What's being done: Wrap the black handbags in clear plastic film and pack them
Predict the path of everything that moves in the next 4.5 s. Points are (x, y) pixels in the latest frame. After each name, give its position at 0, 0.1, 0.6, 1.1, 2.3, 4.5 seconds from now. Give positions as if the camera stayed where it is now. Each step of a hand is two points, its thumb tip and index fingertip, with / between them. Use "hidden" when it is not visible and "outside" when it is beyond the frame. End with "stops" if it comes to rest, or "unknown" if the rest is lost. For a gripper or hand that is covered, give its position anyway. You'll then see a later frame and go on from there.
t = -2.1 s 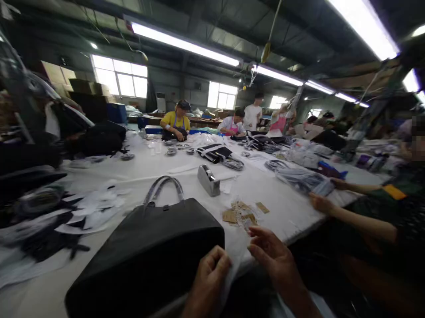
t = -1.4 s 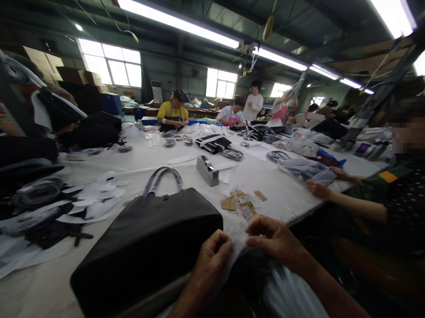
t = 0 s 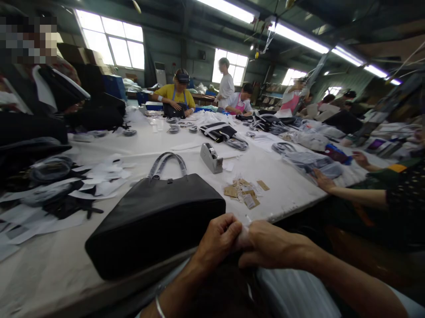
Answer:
clear plastic film sleeve: (244, 237) (242, 236) (243, 226) (251, 230) (238, 243) (176, 222)
white foam roll: hidden hidden hidden hidden (203, 277) (184, 215)
left hand: (243, 221)/(237, 235) (240, 218)/(237, 231) (231, 236)/(224, 247) (232, 255)/(232, 236) (201, 302)/(196, 282) outside/(121, 266)
right hand: (246, 264)/(238, 262) (246, 263)/(244, 269) (260, 219)/(263, 224) (208, 255)/(204, 257) (242, 228)/(232, 230) (232, 183)/(230, 184)

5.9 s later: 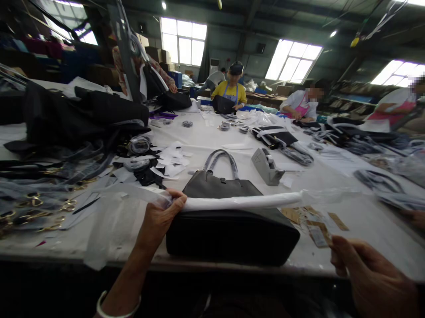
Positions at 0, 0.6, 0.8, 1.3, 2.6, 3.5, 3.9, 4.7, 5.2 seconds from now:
black handbag: (229, 221) (228, 218) (229, 218) (229, 218) (228, 228) (231, 220) (231, 202) (228, 197) (227, 197)
clear plastic film sleeve: (222, 202) (222, 206) (218, 205) (226, 207) (315, 209) stops
white foam roll: (236, 202) (229, 207) (225, 205) (226, 206) hidden hidden hidden hidden hidden
left hand: (183, 197)/(182, 200) (172, 199)/(181, 203) (171, 223)/(171, 221) (226, 219)/(228, 210) (208, 207)/(207, 207) (183, 217)/(196, 205) (195, 192)/(186, 190) (224, 195)/(223, 184) (237, 205)/(235, 181)
right hand: (323, 231)/(327, 240) (240, 225)/(235, 206) (238, 222)/(236, 209) (236, 222)/(233, 203) (247, 215)/(254, 220) (276, 240)/(263, 218) (264, 201)/(265, 205) (229, 192)/(225, 182) (233, 186)/(229, 183)

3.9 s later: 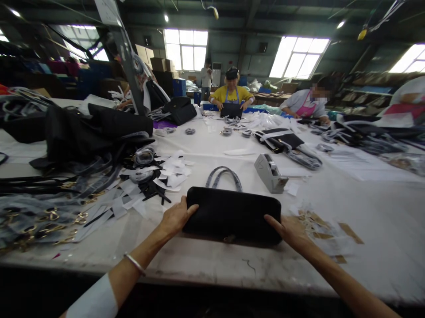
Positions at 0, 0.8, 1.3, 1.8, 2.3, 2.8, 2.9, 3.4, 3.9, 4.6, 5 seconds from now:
black handbag: (232, 215) (229, 209) (228, 210) (226, 209) (226, 210) (225, 210) (225, 210) (224, 209) stops
clear plastic film sleeve: (325, 233) (325, 233) (325, 233) (313, 229) (322, 228) (319, 221) (311, 220) (309, 219) (309, 221) (320, 222) (310, 217)
left hand: (197, 204)/(189, 201) (226, 207)/(225, 195) (238, 218)/(237, 192) (233, 209)/(236, 202) stops
right hand: (267, 213)/(269, 217) (231, 203)/(227, 193) (235, 198)/(230, 193) (284, 227)/(285, 225) (285, 217)/(285, 220) (298, 209)/(297, 210) (321, 208)/(313, 208) (309, 211)/(309, 217) (284, 218)/(283, 220) (309, 215)/(310, 214) (319, 214)/(315, 212)

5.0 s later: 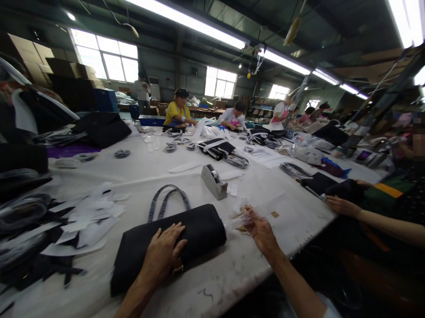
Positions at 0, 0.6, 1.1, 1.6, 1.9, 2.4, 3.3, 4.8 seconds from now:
clear plastic film sleeve: (244, 216) (256, 208) (239, 218) (242, 224) (239, 222) (236, 220) (238, 211) (173, 238)
left hand: (181, 240)/(185, 228) (181, 239)/(185, 228) (181, 240)/(186, 228) (181, 240)/(185, 228) (181, 241)/(185, 228) (181, 241)/(185, 228) (181, 241)/(185, 228) (154, 236)/(156, 213)
right hand: (250, 210)/(248, 208) (266, 196)/(262, 190) (241, 218)/(236, 217) (248, 223)/(241, 221) (249, 221)/(242, 219) (244, 216)/(241, 214) (251, 194)/(252, 195) (187, 246)/(174, 238)

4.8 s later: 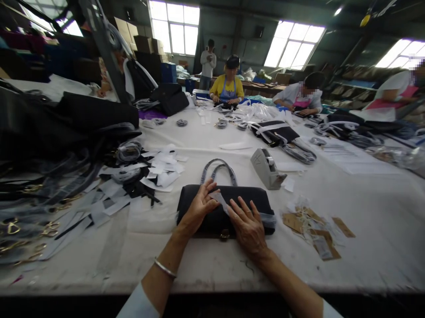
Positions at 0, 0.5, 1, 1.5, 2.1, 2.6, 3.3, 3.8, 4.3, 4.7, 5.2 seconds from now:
clear plastic film sleeve: (229, 208) (231, 208) (228, 206) (227, 203) (224, 214) (214, 216) (208, 215) (230, 216) (234, 213) (230, 213) (235, 212)
left hand: (214, 199)/(212, 180) (226, 198)/(221, 190) (212, 196)/(211, 194) (208, 192)/(210, 188) (208, 209)/(214, 214) (202, 218)/(206, 219) (168, 224)/(171, 226) (210, 227)/(213, 223) (208, 217)/(210, 213) (208, 217)/(200, 213) (215, 218)/(213, 223)
right hand: (235, 218)/(224, 206) (232, 214)/(224, 202) (232, 209)/(224, 199) (229, 211)/(227, 193) (222, 225)/(220, 203) (227, 228)/(214, 218) (230, 229)/(212, 220) (228, 231)/(212, 214) (231, 234)/(212, 214) (230, 232)/(212, 216) (228, 231)/(212, 218)

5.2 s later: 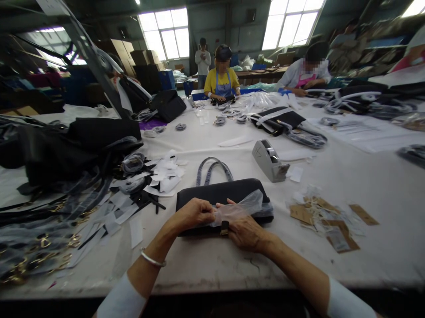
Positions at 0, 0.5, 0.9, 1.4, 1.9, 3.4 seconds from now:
clear plastic film sleeve: (234, 209) (233, 204) (234, 208) (235, 211) (230, 214) (213, 215)
left hand: (213, 217)/(212, 223) (213, 216)/(211, 221) (214, 214)/(209, 219) (215, 214)/(209, 219) (207, 212)/(206, 208) (250, 234)/(254, 210)
right hand: (229, 230)/(212, 218) (239, 207)/(244, 192) (252, 197)/(254, 198) (259, 202)/(262, 208) (259, 202)/(263, 209) (258, 200)/(261, 202)

